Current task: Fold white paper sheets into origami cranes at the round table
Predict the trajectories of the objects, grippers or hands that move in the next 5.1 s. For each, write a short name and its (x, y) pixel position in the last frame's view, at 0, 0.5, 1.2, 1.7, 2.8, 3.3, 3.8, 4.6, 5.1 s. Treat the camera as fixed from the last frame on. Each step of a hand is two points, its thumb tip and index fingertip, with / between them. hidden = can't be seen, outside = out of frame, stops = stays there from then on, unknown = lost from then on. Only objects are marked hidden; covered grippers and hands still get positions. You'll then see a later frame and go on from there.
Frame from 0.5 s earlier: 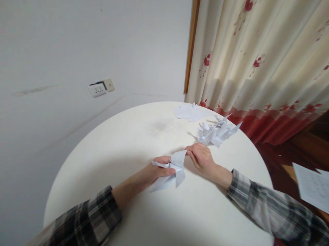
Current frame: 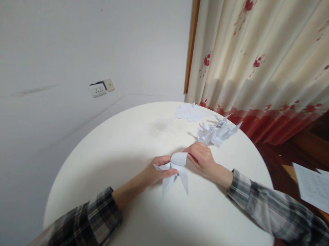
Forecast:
white paper origami crane: (174, 169) (172, 164) (168, 166) (169, 169) (169, 157) (163, 149) (165, 150) (169, 147) (172, 147)
left hand: (179, 172)/(178, 168) (174, 166)/(175, 162) (171, 165)/(173, 162) (171, 167)/(174, 164) (173, 157)/(176, 155) (166, 150)/(164, 148) (169, 152)/(166, 146) (170, 154)/(169, 151) (171, 151)/(172, 146)
right hand: (187, 155)/(184, 156) (184, 152)/(184, 159) (183, 162)/(192, 164) (184, 165)/(198, 165) (180, 155)/(181, 156) (176, 156)/(168, 176) (173, 171)/(170, 169) (174, 161)/(175, 164) (178, 158)/(173, 159)

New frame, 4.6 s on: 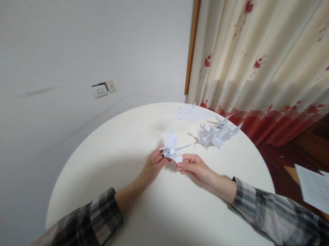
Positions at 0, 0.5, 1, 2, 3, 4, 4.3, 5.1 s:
white paper origami crane: (171, 150) (174, 151) (172, 152) (174, 155) (177, 151) (177, 157) (176, 156) (171, 149)
left hand: (173, 157)/(172, 154) (174, 154)/(175, 150) (171, 157)/(172, 154) (168, 161)/(171, 155) (173, 161)/(173, 162) (174, 165)/(175, 165) (173, 165)/(173, 165) (168, 158)/(165, 159)
right hand: (177, 165)/(178, 168) (180, 162)/(175, 163) (177, 171)/(173, 167) (178, 172)/(176, 171) (178, 164)/(179, 168) (190, 165)/(185, 164) (190, 165)/(184, 165) (185, 159)/(181, 160)

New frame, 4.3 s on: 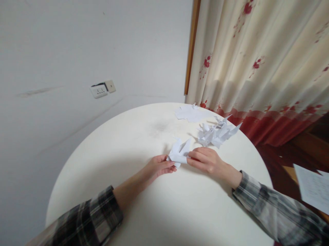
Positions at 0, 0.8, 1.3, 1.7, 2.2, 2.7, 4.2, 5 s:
white paper origami crane: (178, 154) (173, 147) (176, 154) (177, 155) (177, 155) (177, 153) (179, 150) (180, 152)
left hand: (175, 162)/(175, 163) (170, 156)/(167, 157) (167, 160)/(170, 160) (168, 161)/(170, 161) (168, 161)/(170, 161) (169, 161)/(170, 161) (177, 161)/(171, 163) (179, 159)/(176, 163)
right hand: (192, 162)/(186, 162) (187, 156)/(183, 157) (181, 165)/(178, 166) (181, 165)/(179, 164) (181, 164)/(180, 165) (182, 164)/(182, 167) (186, 159)/(183, 158) (188, 160)/(185, 160)

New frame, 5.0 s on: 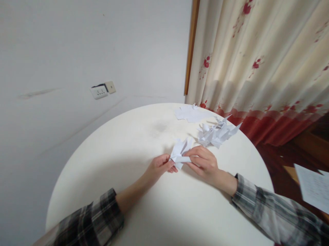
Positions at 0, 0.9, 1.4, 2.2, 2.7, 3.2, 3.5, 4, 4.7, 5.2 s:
left hand: (177, 161)/(175, 165) (172, 159)/(172, 166) (169, 159)/(168, 152) (170, 160)/(172, 162) (170, 161)/(174, 161) (170, 160)/(175, 161) (173, 160)/(168, 147) (177, 162)/(176, 162) (172, 166)/(172, 169) (172, 164)/(171, 168)
right hand: (186, 162)/(184, 162) (185, 163)/(180, 162) (184, 163)/(181, 163) (184, 165)/(180, 164) (184, 164)/(180, 164) (185, 163)/(181, 163) (186, 159)/(183, 158) (186, 160)/(182, 159) (190, 168)/(187, 169) (190, 166)/(185, 163)

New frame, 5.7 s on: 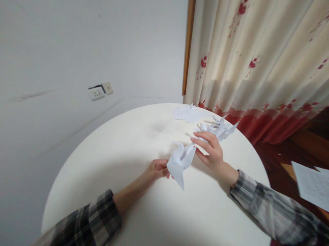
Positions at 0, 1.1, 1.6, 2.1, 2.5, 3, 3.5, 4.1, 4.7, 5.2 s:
white paper origami crane: (179, 163) (178, 170) (178, 175) (180, 181) (181, 186) (181, 188) (181, 187) (180, 183) (178, 173) (176, 157)
left hand: (174, 171)/(173, 175) (167, 165)/(171, 166) (166, 171)/(172, 170) (168, 176)/(174, 174) (167, 184)/(175, 180) (167, 184)/(176, 181) (166, 184)/(176, 180) (168, 177)/(174, 176) (170, 169)/(175, 170) (170, 161)/(169, 164)
right hand: (196, 147)/(191, 141) (186, 156)/(186, 162) (186, 167)/(194, 172) (192, 177)/(201, 174) (194, 180)/(202, 179) (195, 182)/(204, 179) (196, 181)/(205, 178) (195, 177)/(204, 175) (189, 162)/(198, 165) (188, 151)/(196, 158)

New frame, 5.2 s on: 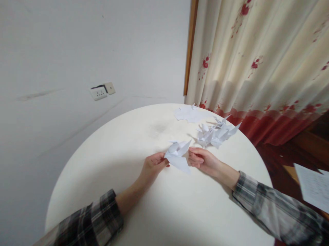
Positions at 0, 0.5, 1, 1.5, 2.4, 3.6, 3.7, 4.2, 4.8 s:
left hand: (172, 160)/(171, 163) (174, 160)/(172, 162) (171, 157)/(169, 147) (174, 159)/(174, 156) (171, 153)/(170, 151) (171, 153)/(170, 149) (170, 153)/(169, 148) (170, 153)/(169, 150) (172, 154)/(169, 154)
right hand: (190, 150)/(198, 157) (186, 153)/(189, 152) (190, 150)/(192, 151) (186, 156)/(186, 156) (188, 153)/(190, 156) (185, 153)/(186, 153) (185, 153)/(186, 153) (186, 152)/(185, 151) (189, 152)/(187, 148)

